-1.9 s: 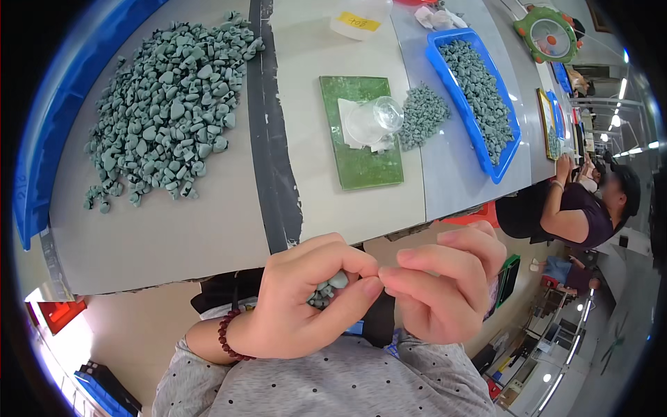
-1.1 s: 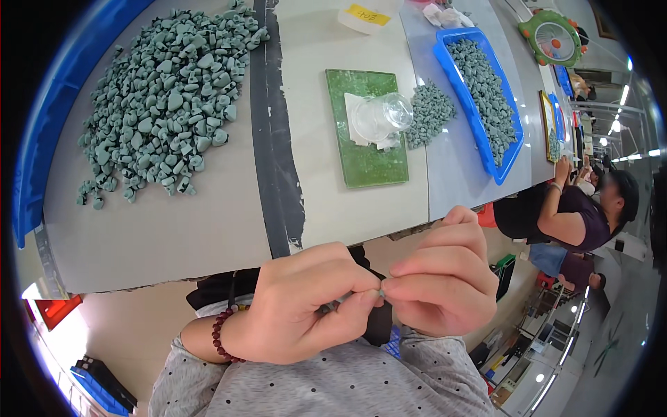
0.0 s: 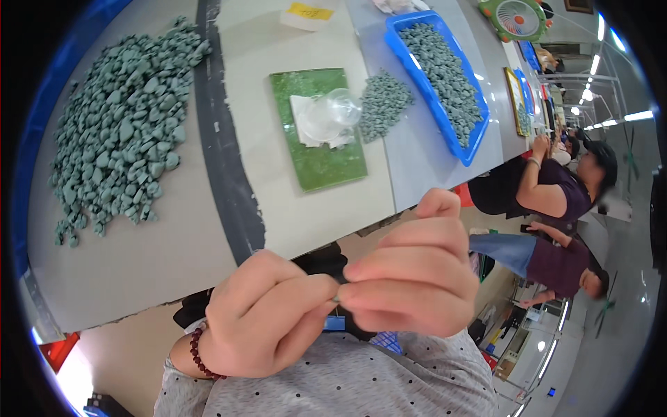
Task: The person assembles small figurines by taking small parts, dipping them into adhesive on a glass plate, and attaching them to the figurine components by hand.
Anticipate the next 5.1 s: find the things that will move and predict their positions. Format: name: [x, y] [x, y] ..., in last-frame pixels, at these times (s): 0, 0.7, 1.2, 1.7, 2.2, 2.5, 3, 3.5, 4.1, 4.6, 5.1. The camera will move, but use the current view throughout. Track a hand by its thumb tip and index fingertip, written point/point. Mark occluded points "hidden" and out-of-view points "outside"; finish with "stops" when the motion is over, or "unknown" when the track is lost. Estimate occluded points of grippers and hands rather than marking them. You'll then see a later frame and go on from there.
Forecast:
white glue bottle with yellow label: [310, 13] [310, 13] [310, 13] [310, 13] [310, 13] [310, 13] [310, 13] [310, 13] [310, 13] [420, 70] [402, 84]
handful of green figurine pieces: hidden [285, 302] [263, 309] [247, 317] [250, 326] [254, 336] [261, 323] [267, 310] [256, 305] hidden hidden
green figurine body: hidden hidden hidden [283, 309] [318, 309] [319, 317] [328, 308] [340, 312] hidden hidden hidden
tiny green figurine part: [337, 298] [356, 181] [367, 115] [438, 241] [353, 320] [335, 312] [332, 298] hidden hidden hidden hidden
left hand: [318, 294]/[328, 283] [290, 317]/[323, 312] [302, 334]/[317, 317] [303, 316]/[305, 305] [317, 334]/[284, 308] [307, 320]/[313, 325] [296, 308]/[311, 306] [322, 308]/[301, 298] [242, 238]/[255, 275] [210, 231]/[224, 305] unknown
right hand: [343, 300]/[353, 285] [406, 153]/[419, 144] [383, 122]/[381, 110] [411, 232]/[436, 224] [343, 300]/[349, 302] [336, 299]/[336, 299] [345, 309]/[340, 302] [328, 307]/[329, 291] [384, 20]/outside [411, 80]/[417, 44] [423, 93]/[404, 56]

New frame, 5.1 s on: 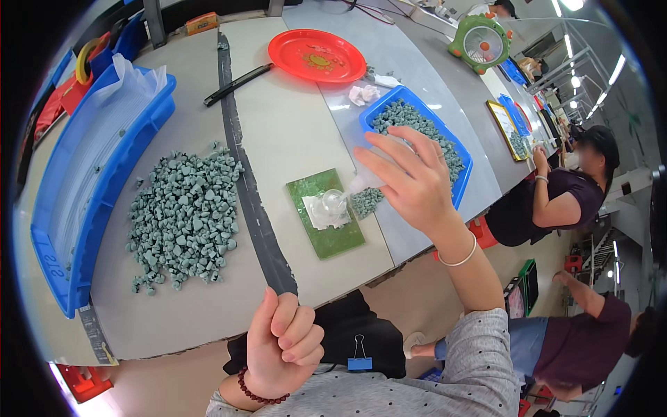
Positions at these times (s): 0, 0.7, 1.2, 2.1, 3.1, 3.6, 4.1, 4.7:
white glue bottle with yellow label: [370, 173] [369, 169] [363, 132] [316, 117] stops
handful of green figurine pieces: hidden hidden [280, 341] hidden hidden hidden [290, 332] [293, 332]
tiny green figurine part: hidden hidden hidden hidden hidden [336, 312] [346, 254] [356, 191]
right hand: [392, 172]/[366, 153] [390, 164]/[367, 151] [361, 140]/[358, 113] [409, 185]/[409, 178] [330, 323]/[334, 315] [347, 309]/[342, 298] [372, 274]/[374, 264] [372, 199]/[367, 195]

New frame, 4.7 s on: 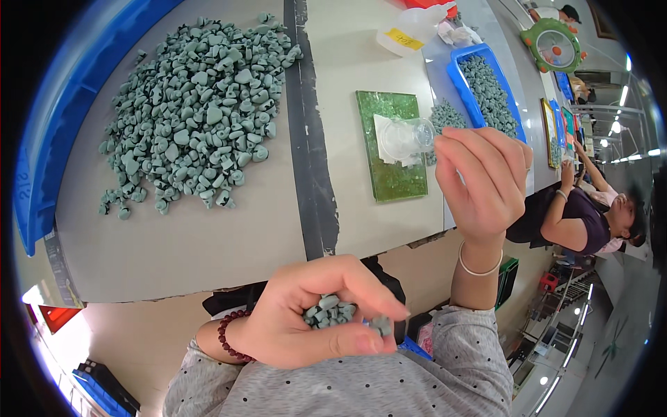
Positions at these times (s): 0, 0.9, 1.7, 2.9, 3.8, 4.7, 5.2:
handful of green figurine pieces: [329, 312] [312, 301] [317, 318] [314, 324] [321, 299] [318, 301] [316, 302]
green figurine body: [380, 325] [371, 292] [369, 293] [361, 302] hidden hidden hidden
tiny green figurine part: [434, 136] [391, 297] [375, 285] hidden hidden hidden hidden
left hand: [387, 354]/[373, 313] [369, 302]/[349, 286] [358, 291]/[348, 291] [345, 296]/[323, 300] [322, 239]/[333, 255] [355, 291]/[353, 312] [350, 283]/[329, 290]
right hand: [447, 151]/[450, 145] [396, 298]/[394, 282] [383, 299]/[390, 290] [383, 312]/[404, 319] [516, 148]/[523, 143] [474, 153]/[477, 152] [392, 293]/[396, 283]

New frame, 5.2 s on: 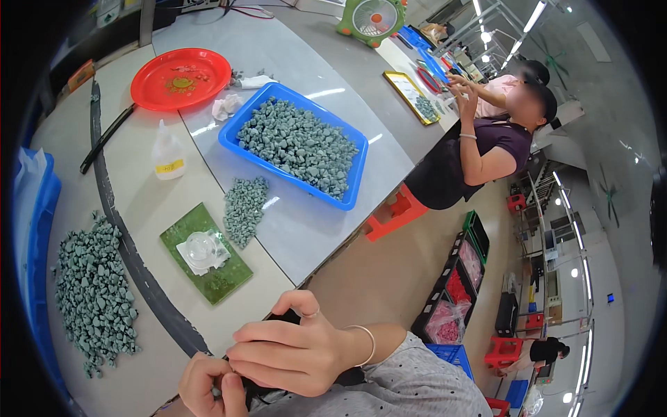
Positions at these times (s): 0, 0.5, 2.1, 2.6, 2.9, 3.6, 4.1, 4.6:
handful of green figurine pieces: [216, 390] hidden [184, 396] [199, 400] [206, 403] hidden hidden [184, 400]
green figurine body: hidden hidden hidden [223, 377] [226, 376] [240, 380] [208, 398] hidden
tiny green figurine part: hidden hidden [237, 251] [230, 372] [227, 369] hidden hidden hidden
left hand: [227, 369]/[226, 378] [226, 376]/[226, 379] [201, 378]/[204, 367] [228, 380]/[204, 382] [238, 382]/[212, 386] [240, 388]/[229, 389] [207, 397]/[187, 393] [154, 370]/[170, 381]
right hand: [252, 367]/[248, 360] [252, 378]/[244, 373] [246, 242]/[235, 246] [237, 363]/[221, 363] [233, 359]/[224, 360] [240, 378]/[230, 376] [229, 401]/[208, 397] [324, 152]/[332, 140]

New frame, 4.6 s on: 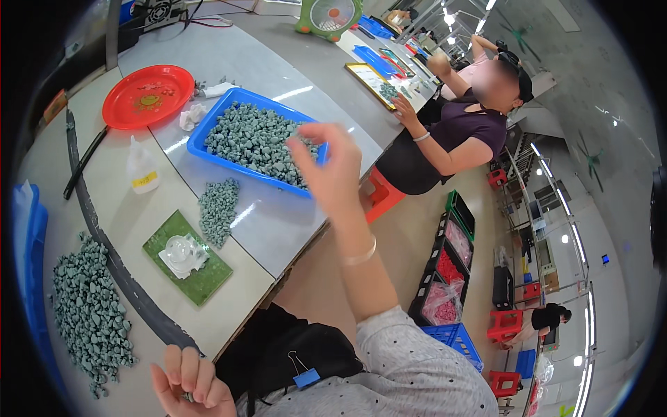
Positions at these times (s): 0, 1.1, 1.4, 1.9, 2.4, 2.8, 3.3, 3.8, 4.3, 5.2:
handful of green figurine pieces: [189, 396] hidden hidden hidden hidden hidden hidden hidden hidden [220, 390]
left hand: [157, 369]/[173, 379] [186, 382]/[212, 393] [234, 416]/[231, 400] [260, 348]/[256, 384] [284, 355]/[290, 386] [252, 362]/[268, 374] [257, 365]/[256, 361] [246, 379]/[249, 374] [214, 387]/[225, 383] [224, 375]/[239, 382]
right hand: [292, 145]/[299, 134] [249, 205]/[248, 198] [255, 201]/[256, 199] [269, 193]/[269, 189] [284, 169]/[284, 163] [283, 302]/[282, 295] [266, 362]/[262, 363] [258, 375]/[251, 375] [248, 383]/[243, 379] [248, 354]/[232, 350]

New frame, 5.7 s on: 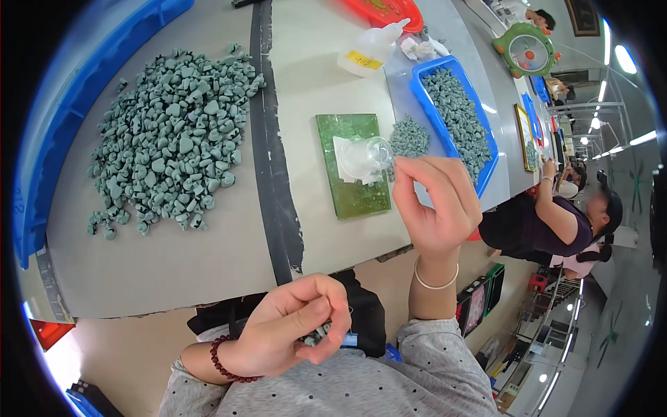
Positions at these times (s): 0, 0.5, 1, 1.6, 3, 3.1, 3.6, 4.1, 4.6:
handful of green figurine pieces: [316, 335] [309, 304] [286, 311] [286, 321] [280, 345] [280, 346] [275, 337] [272, 328] [268, 321]
green figurine body: hidden hidden hidden hidden [340, 322] [339, 317] [327, 313] hidden hidden
tiny green figurine part: [392, 160] [396, 159] [407, 283] [376, 303] [345, 314] [344, 309] hidden hidden hidden
left hand: [327, 298]/[330, 315] [323, 302]/[328, 310] [329, 326]/[332, 318] [332, 336]/[309, 308] [331, 324]/[328, 323] [334, 322]/[323, 320] [304, 315]/[276, 303] [254, 253]/[264, 298] [256, 262]/[277, 249]
right hand: [408, 166]/[411, 161] [411, 165]/[413, 161] [408, 279]/[410, 273] [373, 304]/[378, 291] [349, 318]/[356, 320] [346, 313]/[355, 315] [341, 325]/[353, 302] [462, 158]/[471, 149] [416, 175]/[426, 162]

